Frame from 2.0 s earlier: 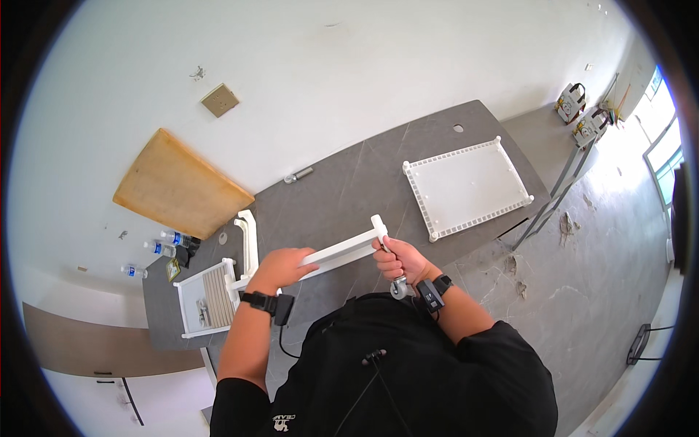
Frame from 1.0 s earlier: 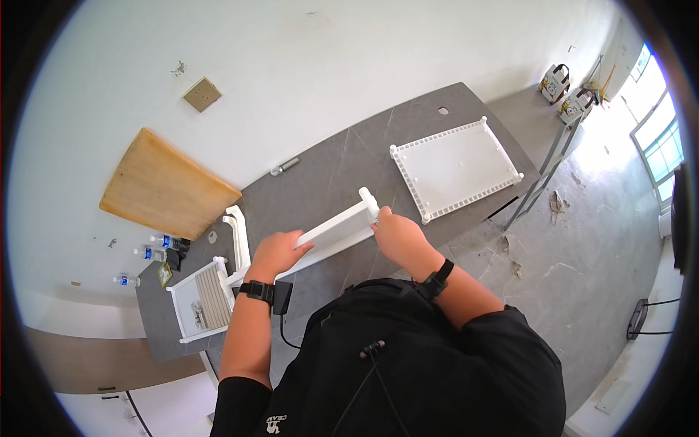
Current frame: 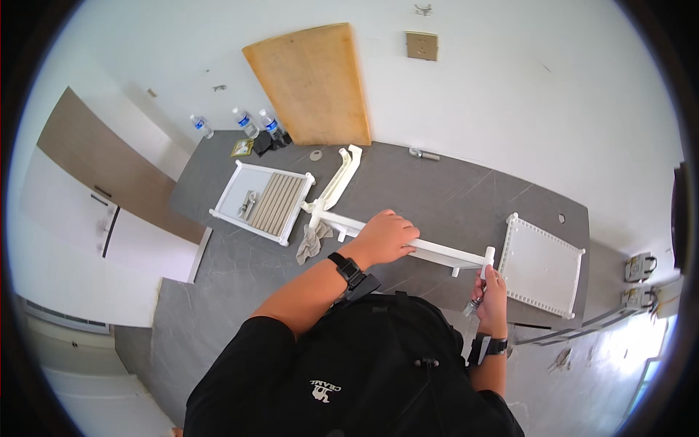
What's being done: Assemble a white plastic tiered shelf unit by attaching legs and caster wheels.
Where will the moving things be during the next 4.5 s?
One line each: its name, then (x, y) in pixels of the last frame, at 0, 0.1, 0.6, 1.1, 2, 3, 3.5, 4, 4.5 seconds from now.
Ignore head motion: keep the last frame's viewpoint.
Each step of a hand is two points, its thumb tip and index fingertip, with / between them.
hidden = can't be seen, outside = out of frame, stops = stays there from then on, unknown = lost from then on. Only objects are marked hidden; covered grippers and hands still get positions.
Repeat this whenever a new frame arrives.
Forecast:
white plastic shelf tray: (402, 246) (404, 244) (396, 239) (394, 244) (387, 230) (401, 234) (430, 242) (432, 239) (420, 229)
caster wheel with short metal leg: (476, 299) (475, 297) (466, 275) (337, 212) (242, 200) stops
caster wheel with short metal leg: (424, 154) (424, 154) (424, 154) (424, 154) (424, 154) (424, 154) (424, 154) (417, 160) (352, 185)
left hand: (408, 245)/(409, 237) (397, 241)/(398, 231) (349, 226)/(354, 213) (351, 237)/(354, 223) (246, 205)/(243, 203) (260, 192)/(261, 186) (387, 178)/(395, 172) (406, 165)/(410, 161) (347, 196)/(346, 194)
right hand: (489, 262)/(479, 269) (490, 261)/(480, 267) (487, 262)/(494, 249) (362, 201)/(361, 195) (371, 223)/(377, 218) (373, 229)/(373, 225) (382, 239)/(384, 232) (376, 232)/(377, 231) (397, 224)/(395, 219)

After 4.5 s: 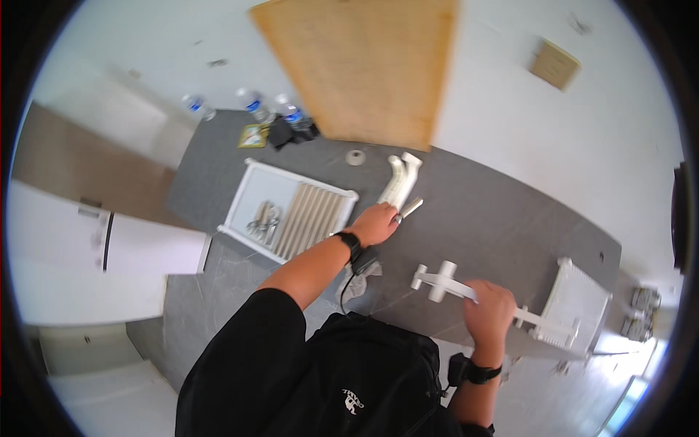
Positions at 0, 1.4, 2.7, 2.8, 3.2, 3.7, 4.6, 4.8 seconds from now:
white plastic shelf tray: (497, 306) (483, 309) (477, 319) (478, 321) (474, 319) (519, 307) (566, 296) (561, 294)
caster wheel with short metal leg: (405, 212) (247, 215) stops
left hand: (395, 219)/(392, 215) (246, 227)/(246, 219) (399, 261)/(410, 256) (405, 271)/(415, 272) (398, 299)/(405, 291) (460, 315)/(467, 272) (530, 306)/(532, 291) (532, 305)/(533, 290)
right hand: (471, 293)/(469, 287) (475, 301)/(481, 293) (521, 353)/(535, 345) (544, 358)/(557, 354) (547, 354)/(533, 346) (543, 371)/(547, 363) (590, 338)/(585, 338) (588, 332)/(584, 331)

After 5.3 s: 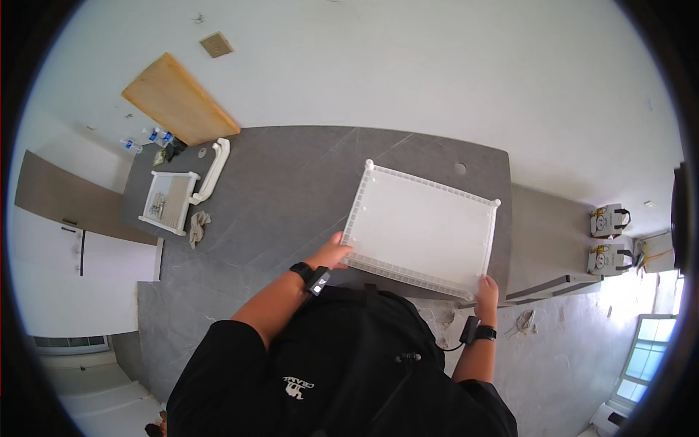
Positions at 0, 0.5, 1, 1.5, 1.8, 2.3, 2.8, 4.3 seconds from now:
white plastic shelf tray: (422, 231) (417, 232) (412, 232) (334, 220) (283, 204) (274, 182) (220, 182) (220, 182)
metal caster wheel: (161, 203) (161, 203) (161, 203) (161, 203) (161, 203) (161, 203) (165, 202) (137, 212)
left hand: (352, 246)/(349, 233) (346, 255)/(345, 240) (336, 249)/(342, 248) (271, 236)/(280, 236) (236, 221)/(243, 217) (203, 232)/(209, 231) (173, 210)/(172, 209) (148, 217)/(153, 218)
right hand: (481, 273)/(476, 272) (479, 279)/(474, 279) (468, 285)/(468, 276) (401, 274)/(403, 263) (360, 264)/(363, 256) (329, 241)/(332, 236) (264, 220)/(268, 214) (143, 210)/(147, 210)

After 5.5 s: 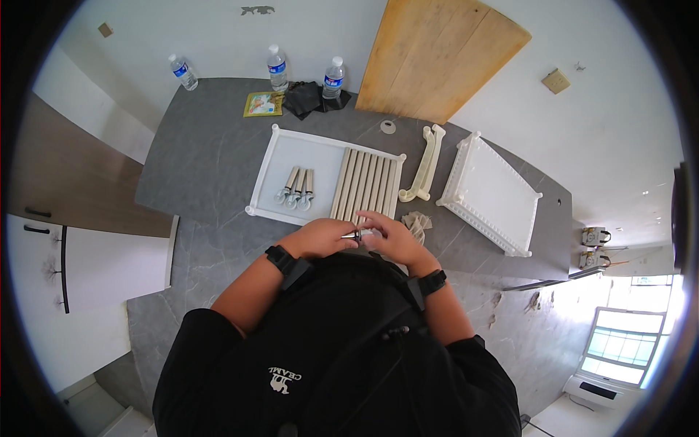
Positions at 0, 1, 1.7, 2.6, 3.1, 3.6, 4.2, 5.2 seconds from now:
short metal leg tube: (348, 235) (346, 230) (348, 224) stops
metal caster wheel: (366, 236) (362, 231) (369, 226) (370, 236) (375, 223) (371, 224) (373, 233) (376, 224)
left hand: (356, 244)/(355, 233) (345, 224)/(343, 225) (345, 221)/(342, 227) (341, 216)/(337, 221) (340, 208)/(338, 222) (340, 205)/(338, 217) (342, 205)/(344, 212) (348, 215)/(349, 212)
right hand: (363, 229)/(360, 226) (357, 232)/(358, 234) (364, 224)/(362, 228) (362, 223)/(356, 227) (367, 221)/(362, 213) (372, 216)/(367, 216) (371, 215)/(359, 225) (364, 228)/(362, 219)

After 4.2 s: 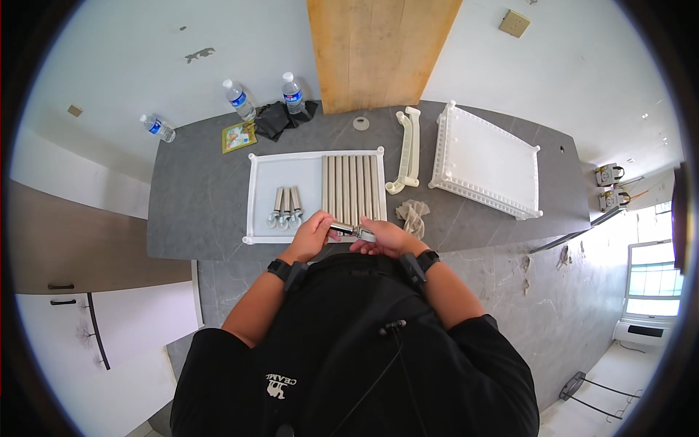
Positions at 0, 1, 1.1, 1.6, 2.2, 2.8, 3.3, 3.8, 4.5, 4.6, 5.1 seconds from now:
left hand: (329, 215)/(334, 221) (337, 223)/(340, 219) (339, 225)/(339, 220) (337, 228)/(337, 229) (337, 231)/(338, 227) (338, 230)/(338, 229) (330, 220)/(332, 235) (338, 231)/(337, 228) stops
right hand: (362, 217)/(353, 230) (356, 232)/(354, 224) (357, 231)/(355, 223) (358, 231)/(356, 223) (358, 234)/(356, 225) stops

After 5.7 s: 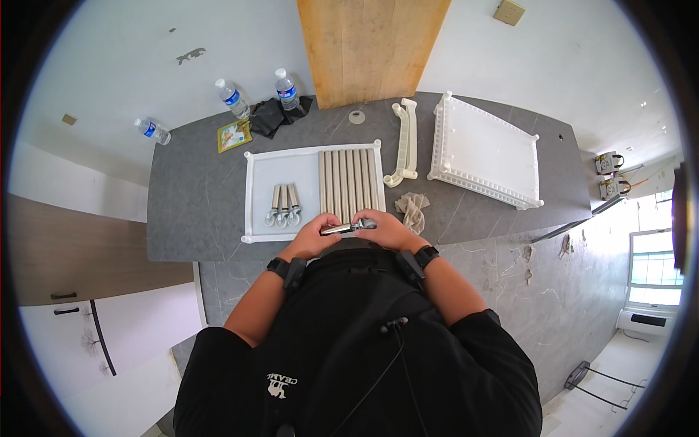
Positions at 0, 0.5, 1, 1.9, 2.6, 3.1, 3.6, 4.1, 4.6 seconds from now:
short metal leg tube: (335, 229) (335, 228) (335, 227) (340, 226) (339, 226) (333, 228) (333, 230) (334, 229) (320, 221)
left hand: (339, 234)/(338, 222) (337, 226)/(337, 220) (336, 223)/(337, 220) (332, 217)/(334, 223) (336, 228)/(334, 220) (336, 225)/(337, 221) (334, 223)/(336, 222) (337, 225)/(337, 229) (317, 217)/(322, 224)

